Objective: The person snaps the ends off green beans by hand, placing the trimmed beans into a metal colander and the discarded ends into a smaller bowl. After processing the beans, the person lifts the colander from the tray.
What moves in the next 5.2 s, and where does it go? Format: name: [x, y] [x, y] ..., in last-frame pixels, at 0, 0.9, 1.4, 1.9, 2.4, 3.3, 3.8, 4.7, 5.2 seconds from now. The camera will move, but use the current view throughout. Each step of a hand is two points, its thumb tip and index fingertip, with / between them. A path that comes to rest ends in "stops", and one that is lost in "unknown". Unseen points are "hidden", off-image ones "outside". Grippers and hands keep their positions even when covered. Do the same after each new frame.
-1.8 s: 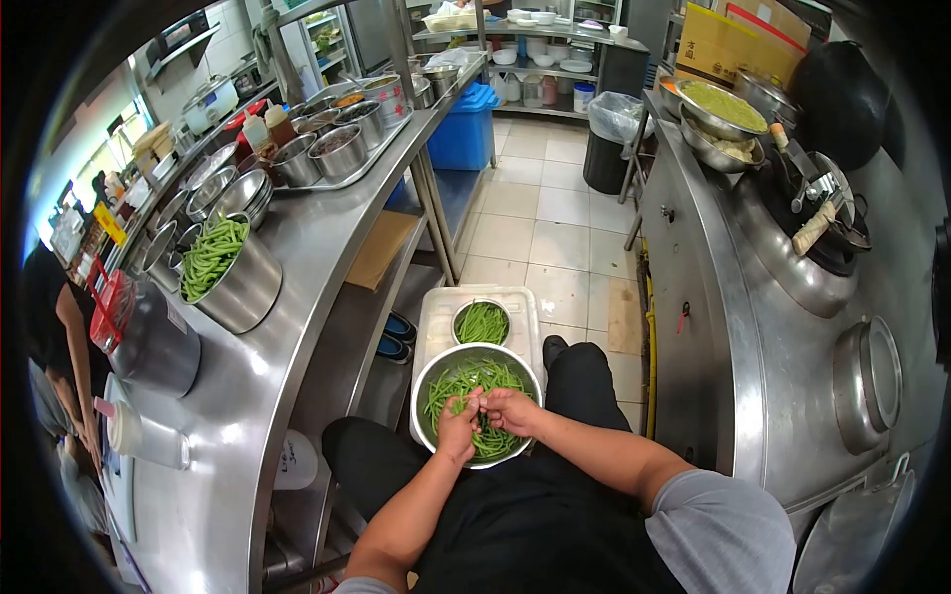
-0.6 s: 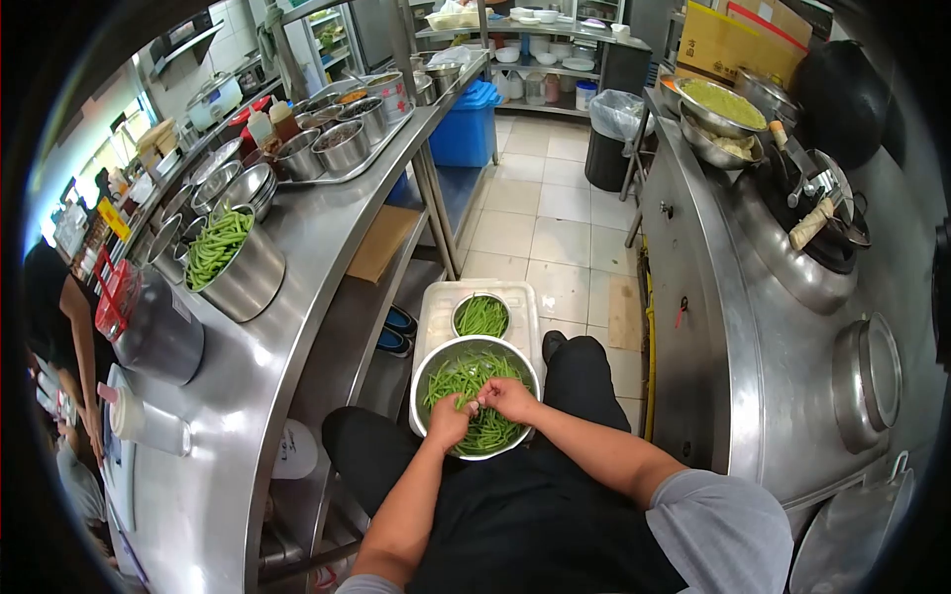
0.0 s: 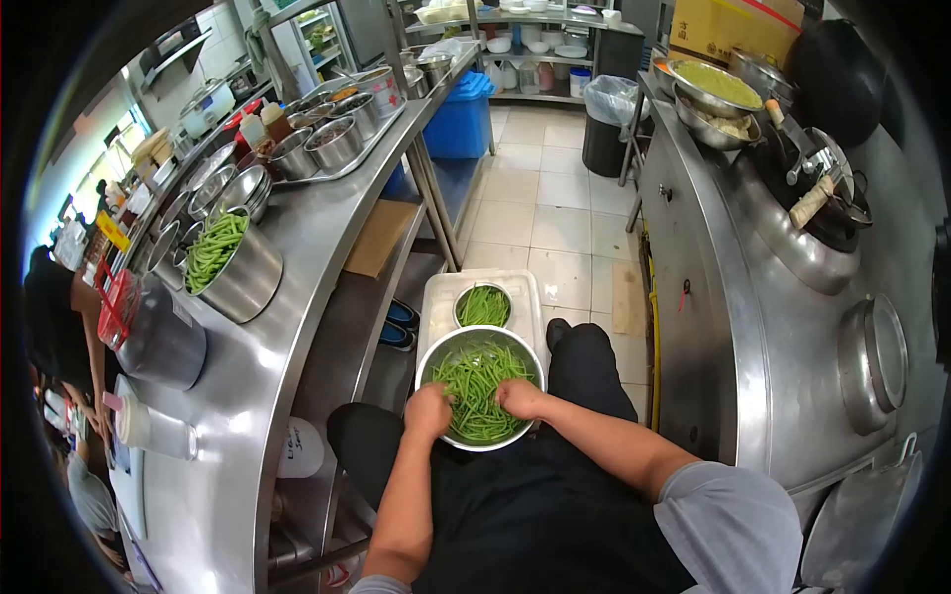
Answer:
handful of green beans: [443, 394] [458, 333] [478, 304] hidden hidden hidden hidden hidden hidden
handful of green beans: hidden hidden hidden hidden hidden [450, 369] [468, 366] [472, 386] [481, 384]
left hand: [450, 396]/[446, 389] [455, 297]/[457, 306] [482, 292]/[473, 285] [454, 282]/[454, 276] [450, 366]/[441, 366] [450, 370]/[447, 371] [472, 381]/[477, 383] [474, 385]/[475, 386] [482, 386]/[485, 387]
right hand: [497, 400]/[499, 399] [484, 406]/[480, 400] [487, 404]/[485, 397] [481, 395]/[477, 385] [488, 370]/[488, 364] [517, 355]/[518, 349] [491, 375]/[489, 364] [492, 370]/[495, 365] [488, 381]/[490, 379]

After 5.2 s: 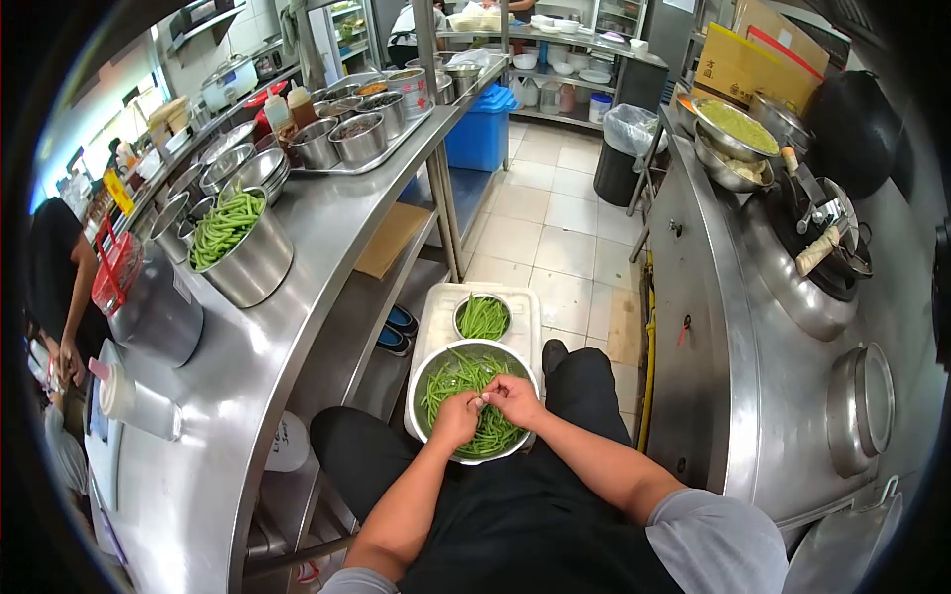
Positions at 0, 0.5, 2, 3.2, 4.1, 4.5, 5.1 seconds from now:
handful of green beans: [478, 398] [475, 405] [440, 386] [446, 385] [396, 372] [429, 386] [452, 395]
left hand: [480, 401]/[482, 402] [477, 405]/[476, 406] [427, 378]/[435, 374] [432, 371]/[438, 371] [383, 365]/[388, 359] [443, 385]/[444, 385] [462, 400]/[452, 397]
right hand: [485, 396]/[487, 394] [483, 398]/[487, 405] [510, 322]/[511, 323] [464, 390]/[461, 394] [476, 408]/[473, 403] [483, 378]/[480, 375] [479, 377]/[479, 375]

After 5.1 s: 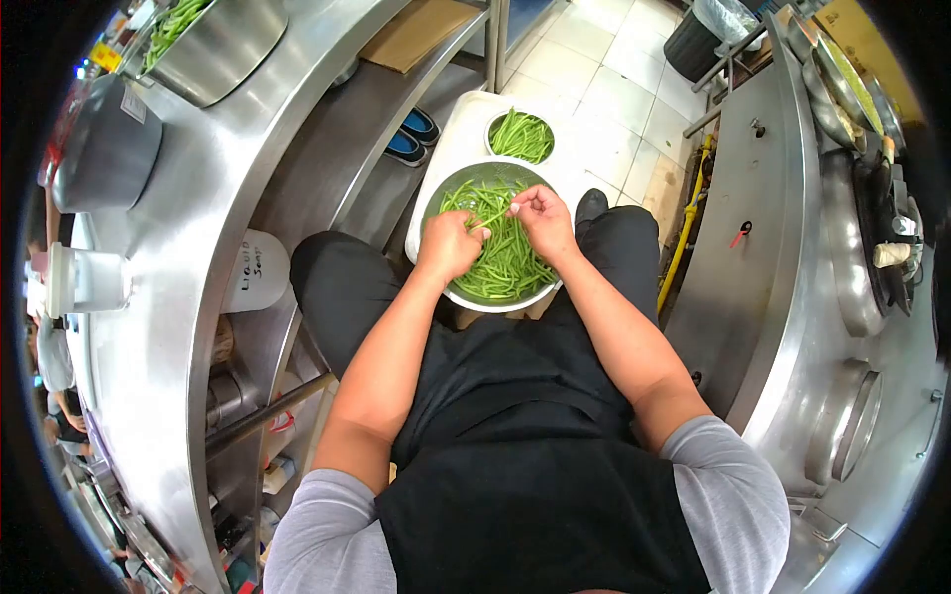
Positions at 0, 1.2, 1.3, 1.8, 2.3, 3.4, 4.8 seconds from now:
handful of green beans: [474, 223] [436, 193] [440, 193] [476, 212] [463, 214] [481, 237] [444, 211]
left hand: [486, 232]/[473, 225] [460, 192]/[462, 191] [460, 194]/[459, 192] [497, 215]/[497, 213] [476, 213]/[476, 217] [496, 248]/[488, 247] [456, 209]/[458, 214]
right hand: [511, 207]/[513, 204] [498, 226]/[488, 230] [496, 226]/[487, 234] [526, 207]/[529, 205] [511, 237]/[507, 225] [501, 236]/[498, 234] [493, 226]/[493, 235]

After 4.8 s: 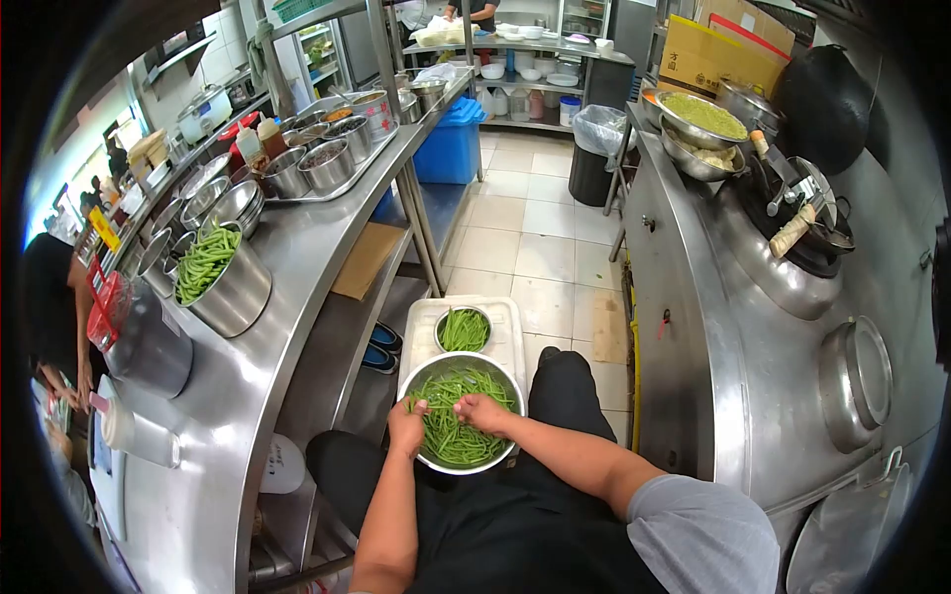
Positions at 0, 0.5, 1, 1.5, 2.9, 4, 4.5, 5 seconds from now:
handful of green beans: [413, 404] [402, 411] [419, 421] [446, 417] [424, 409] [446, 408] stops
left hand: [421, 400]/[424, 404] [407, 409]/[413, 408] [418, 415]/[420, 411] [461, 419]/[460, 418] [435, 416]/[430, 409] [449, 404]/[444, 407] stops
right hand: [452, 407]/[455, 413] [449, 416]/[451, 412] [470, 442]/[459, 431] [457, 405]/[458, 405] [467, 415]/[468, 391] [462, 409]/[463, 407] [453, 410]/[455, 403] [461, 392]/[453, 390]

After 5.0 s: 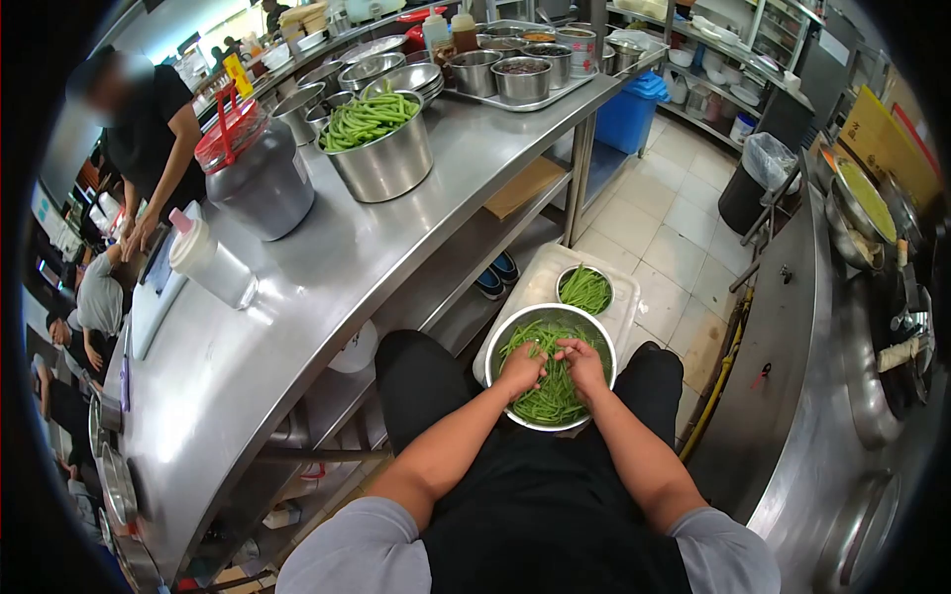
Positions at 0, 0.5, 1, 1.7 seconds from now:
handful of green beans: [538, 355] [544, 358] [545, 355] [517, 328]
left hand: [547, 356]/[545, 356] [546, 356]/[545, 355] [552, 356]/[548, 357] [525, 327]/[527, 322]
right hand: [566, 348]/[558, 343] [566, 355]/[563, 346] [559, 353]/[562, 352] [575, 348]/[576, 353]

